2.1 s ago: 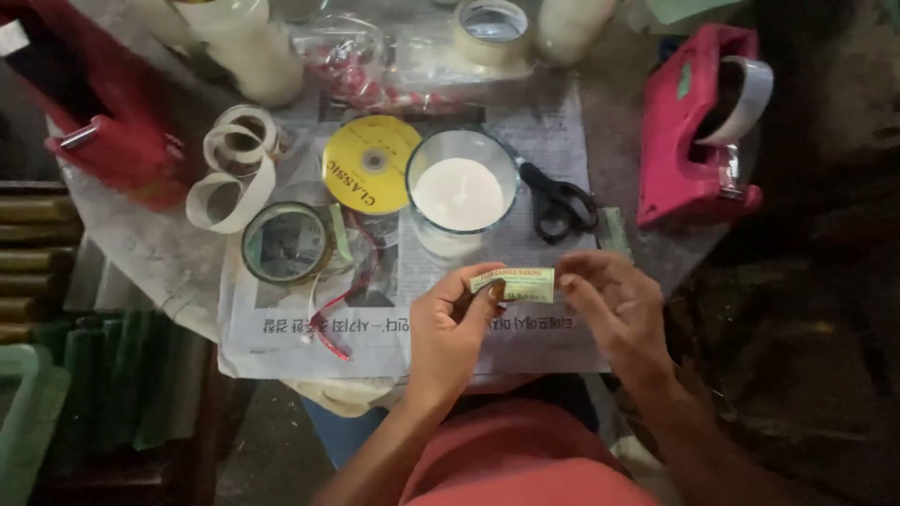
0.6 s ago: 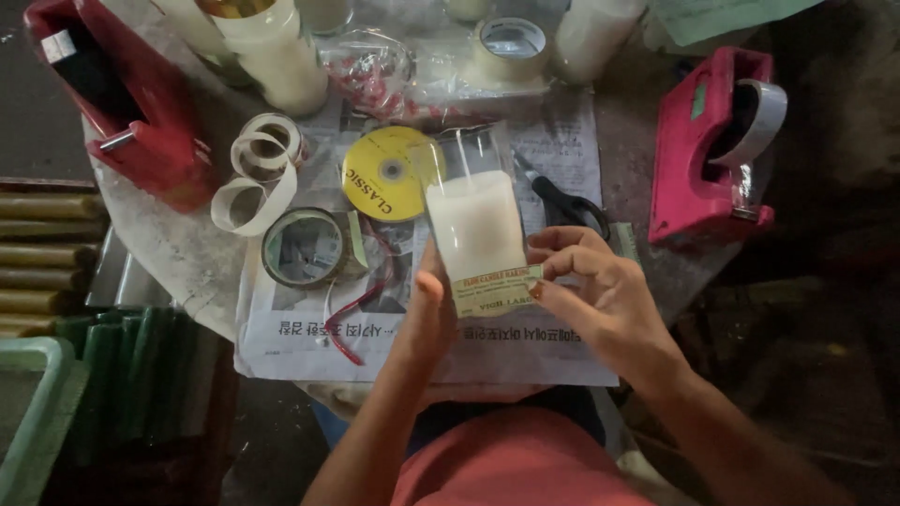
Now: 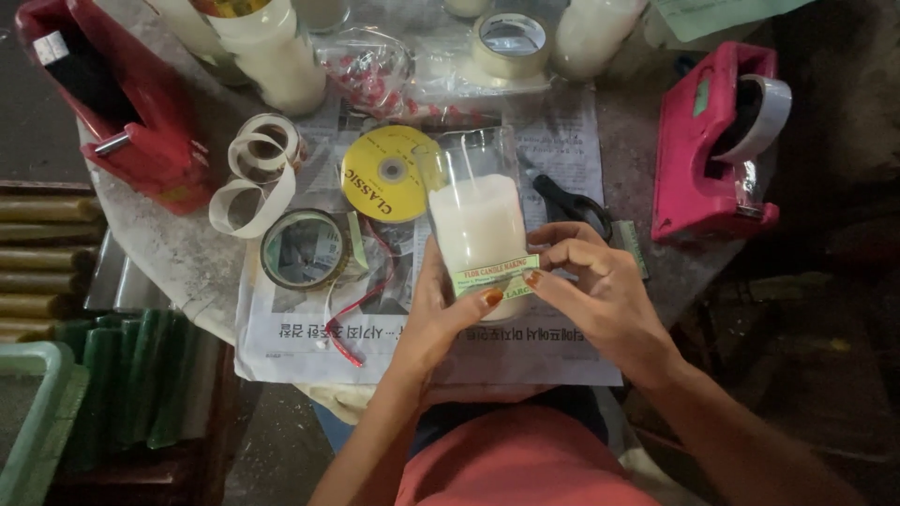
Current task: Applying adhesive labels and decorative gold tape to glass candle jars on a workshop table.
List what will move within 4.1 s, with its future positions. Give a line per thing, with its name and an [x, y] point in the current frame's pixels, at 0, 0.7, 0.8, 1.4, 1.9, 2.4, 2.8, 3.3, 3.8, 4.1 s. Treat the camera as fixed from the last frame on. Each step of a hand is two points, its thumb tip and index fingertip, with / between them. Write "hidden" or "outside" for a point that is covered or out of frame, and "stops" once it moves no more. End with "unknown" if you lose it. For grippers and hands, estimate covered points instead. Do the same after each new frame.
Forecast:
glass jar with white candle: [475, 222] [445, 226] [444, 227] [447, 233] [460, 234] [457, 241] [452, 256] [469, 273] [445, 256] [446, 257]
light green paper label: [496, 278] [473, 296] [472, 298] [473, 292] [486, 292] [489, 298] [481, 308] [474, 334] [470, 312] [470, 311]
left hand: [504, 297]/[474, 230] [476, 299]/[450, 241] [474, 303]/[447, 246] [475, 299]/[452, 252] [487, 304]/[460, 246] [488, 308]/[457, 250] [480, 319]/[447, 259] [465, 344]/[480, 298] [442, 330]/[454, 284] [446, 335]/[451, 280]
right hand: [531, 273]/[536, 272] [772, 205]/[751, 208] [761, 197]/[746, 200] [735, 251]/[730, 249] [704, 251]/[700, 251] [618, 322]/[632, 347] [521, 300]/[555, 309] [535, 318]/[540, 283] [807, 203]/[799, 196] [772, 185]/[762, 196]

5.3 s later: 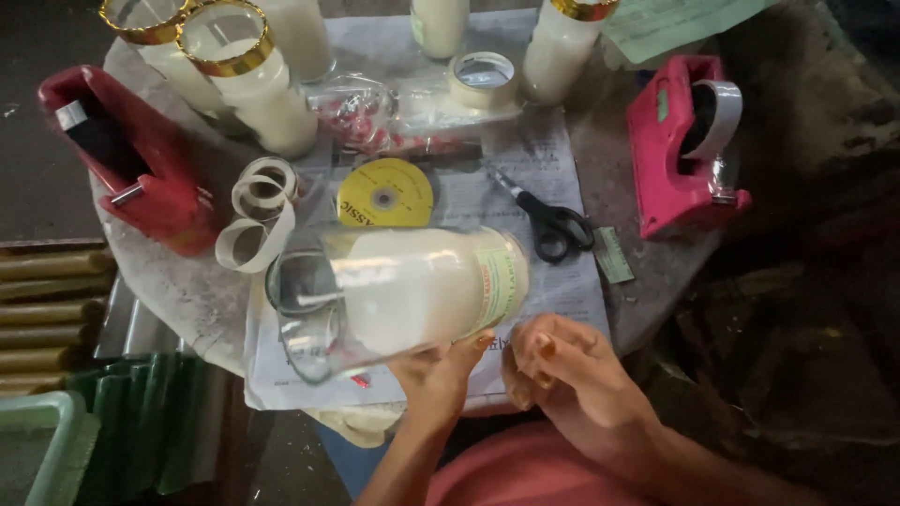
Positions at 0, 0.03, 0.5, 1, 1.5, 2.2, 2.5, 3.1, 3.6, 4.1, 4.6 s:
glass jar with white candle: [398, 298] [394, 301] [396, 333] [371, 315] [467, 247] [489, 241] stops
light green paper label: [495, 287] [493, 287] [501, 285] [450, 285] hidden hidden hidden hidden hidden hidden hidden
sticker roll with curled white backing: [260, 207] [260, 207] [260, 207] [260, 207] [260, 207] [260, 207] [260, 207] [247, 194] [240, 196] [249, 194] [253, 207]
small round sticker: hidden hidden hidden hidden hidden hidden hidden [246, 221] [261, 230] [278, 239] [295, 249]
left hand: [490, 329]/[446, 287] [490, 330]/[452, 293] [433, 376]/[411, 350] [440, 350]/[388, 303] [490, 301]/[440, 218] [255, 332]/[261, 315] [265, 234]/[256, 225] [254, 223]/[249, 228] [247, 237]/[247, 226] [250, 234]/[253, 222] [287, 264]/[291, 252]
right hand: [541, 343]/[545, 375] [537, 341]/[538, 372] [500, 318]/[518, 347] [455, 332]/[467, 340] [531, 350]/[534, 356] [460, 396]/[464, 390] [433, 405]/[436, 398] [274, 243]/[263, 248] [261, 223]/[253, 217] [282, 217]/[279, 217] [320, 251]/[308, 250]

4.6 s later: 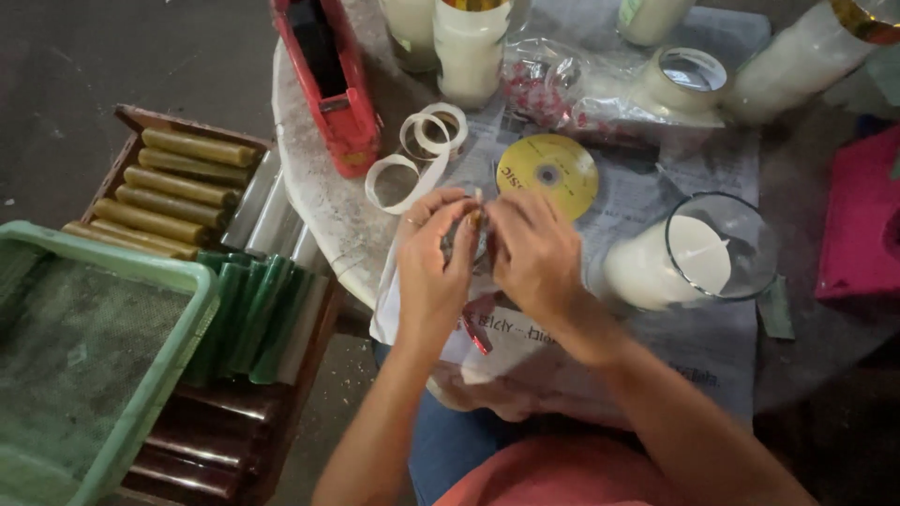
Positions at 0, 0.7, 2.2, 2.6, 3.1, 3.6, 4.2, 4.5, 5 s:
glass jar with white candle: [686, 254] [686, 254] [672, 217] [677, 232] [697, 260] [706, 256] stops
light green paper label: hidden hidden [681, 274] [665, 294] [644, 311] [645, 310] hidden hidden hidden
roll of gold tape: [464, 242] [464, 242] [464, 242] [464, 242] [459, 232] [518, 304] [581, 344] [576, 354] [571, 359]
small round sticker: [477, 205] [551, 322] [679, 221] hidden hidden hidden hidden hidden hidden
left hand: [471, 218]/[472, 206] [545, 334]/[551, 317] [674, 159]/[684, 150] [700, 222]/[706, 166] [493, 247]/[486, 228] [501, 336]/[518, 325] [596, 398]/[603, 386] [594, 408]/[599, 397] [580, 412]/[593, 408]
right hand: [497, 213]/[486, 210] [564, 322]/[566, 314] [685, 221]/[687, 226] [685, 256]/[717, 203] [657, 307]/[738, 227] [777, 382]/[752, 376] [631, 383]/[644, 330] [633, 386]/[643, 353] [620, 395]/[636, 380]

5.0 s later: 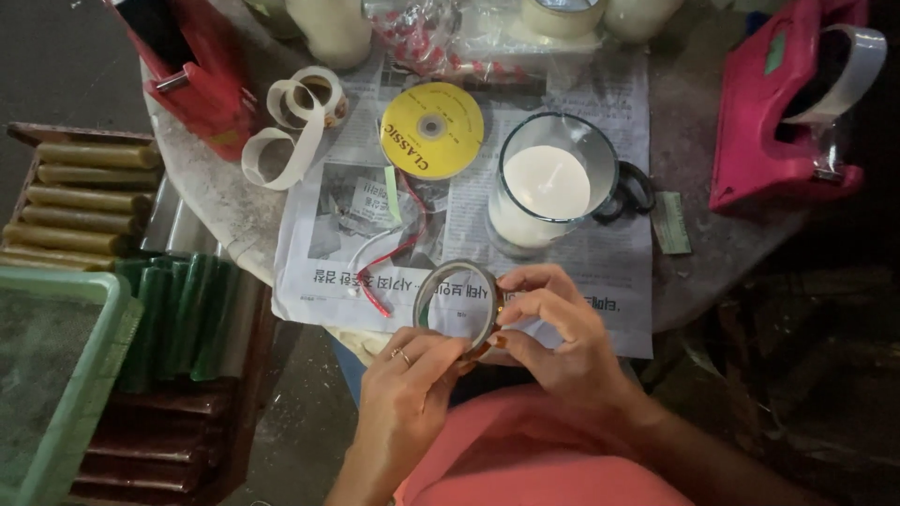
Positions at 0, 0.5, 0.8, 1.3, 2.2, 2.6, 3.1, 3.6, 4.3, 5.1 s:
roll of gold tape: [458, 308] [459, 307] [458, 311] [430, 324] [479, 317] [388, 203] [391, 195] [395, 188] [401, 169] [401, 164]
left hand: [457, 356]/[467, 350] [466, 354]/[470, 344] [469, 358]/[471, 349] [458, 355]/[455, 340] [500, 368]/[492, 369] [447, 242]/[413, 246] [448, 232]/[414, 239] [450, 229]/[418, 232] stops
right hand: [493, 333]/[502, 317] [508, 325]/[502, 299] [514, 306]/[508, 303] [597, 291]/[585, 285] [592, 273]/[594, 278] [631, 229]/[632, 230] [629, 231]/[632, 228] [630, 230]/[635, 226] [618, 197]/[622, 190] [629, 173]/[629, 170]

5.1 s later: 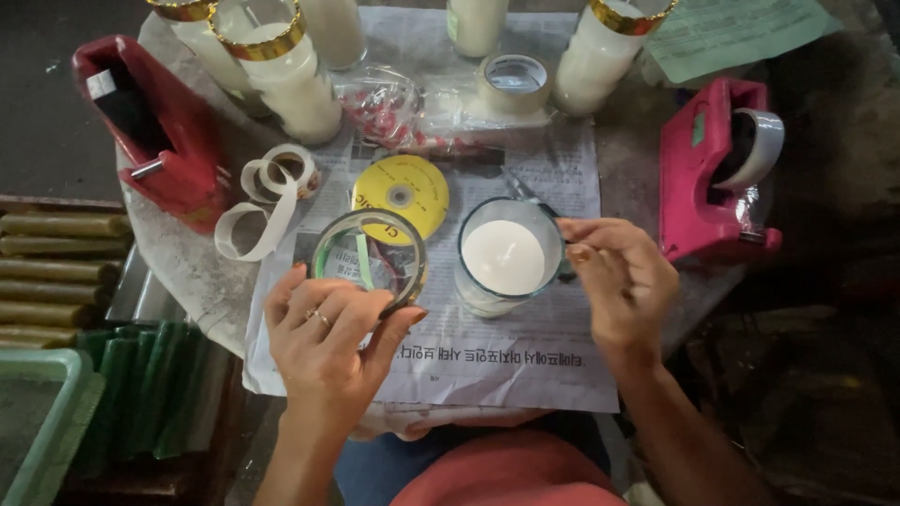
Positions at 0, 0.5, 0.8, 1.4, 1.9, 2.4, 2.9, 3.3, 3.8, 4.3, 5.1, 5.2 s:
glass jar with white candle: [506, 256] [506, 257] [507, 260] [510, 254] [510, 253] [514, 259] [518, 255] [516, 250] [528, 278] [515, 257] [510, 239] [506, 238]
roll of gold tape: [368, 260] [365, 245] [387, 214] [395, 241] [391, 245] [415, 199] [402, 244] [404, 272] [418, 207] [418, 209] [399, 237] [387, 202]
left hand: [420, 305]/[387, 309] [420, 282]/[387, 289] [436, 259]/[406, 256] [460, 281]/[427, 283] [456, 283]/[422, 285] [458, 257]/[422, 245] [476, 283]/[432, 286] [483, 294]/[440, 317] [445, 264]/[423, 250] [464, 261]/[434, 247] [471, 265]/[425, 270] [447, 257]/[399, 236]
right hand: [580, 248]/[580, 246] [479, 310]/[545, 205] [486, 314]/[533, 211] [515, 319]/[534, 188] [460, 292]/[538, 224] [505, 319]/[533, 208] [507, 309]/[556, 197] [483, 300]/[545, 216] [519, 341]/[545, 224] [537, 336]/[540, 188] [474, 276]/[551, 193] [479, 280]/[552, 194]

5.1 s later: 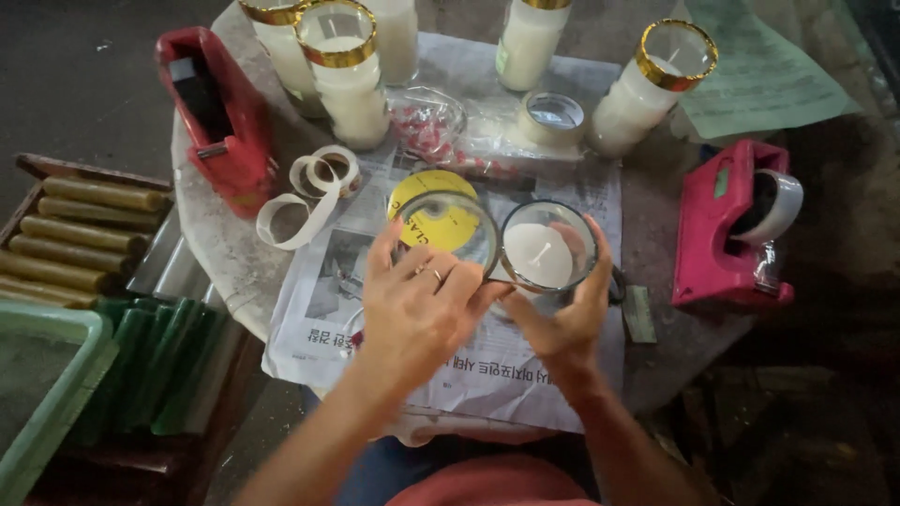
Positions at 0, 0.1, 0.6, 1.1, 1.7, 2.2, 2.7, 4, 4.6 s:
glass jar with white candle: [543, 256] [540, 255] [539, 254] [538, 245] [540, 251] [530, 253] [533, 246] [525, 264] [537, 270]
light green paper label: hidden hidden [493, 288] [514, 291] hidden hidden hidden hidden hidden
roll of gold tape: [446, 239] [440, 205] [469, 179] [447, 220] [424, 195] [471, 168] [439, 214] [465, 168] [446, 239]
left hand: [509, 274]/[466, 273] [487, 263]/[446, 238] [498, 233]/[468, 220] [510, 259]/[476, 258] [464, 243]/[431, 237] [488, 218]/[465, 204] [498, 258]/[466, 250] [474, 212]/[462, 197] [494, 291]/[467, 270]
right hand: [504, 287]/[587, 218] [508, 292]/[588, 219] [541, 303]/[564, 199] [542, 294]/[571, 198] [504, 287]/[581, 203] [527, 308]/[547, 190] [540, 298]/[558, 198] [526, 327]/[538, 203] [568, 312]/[521, 213]

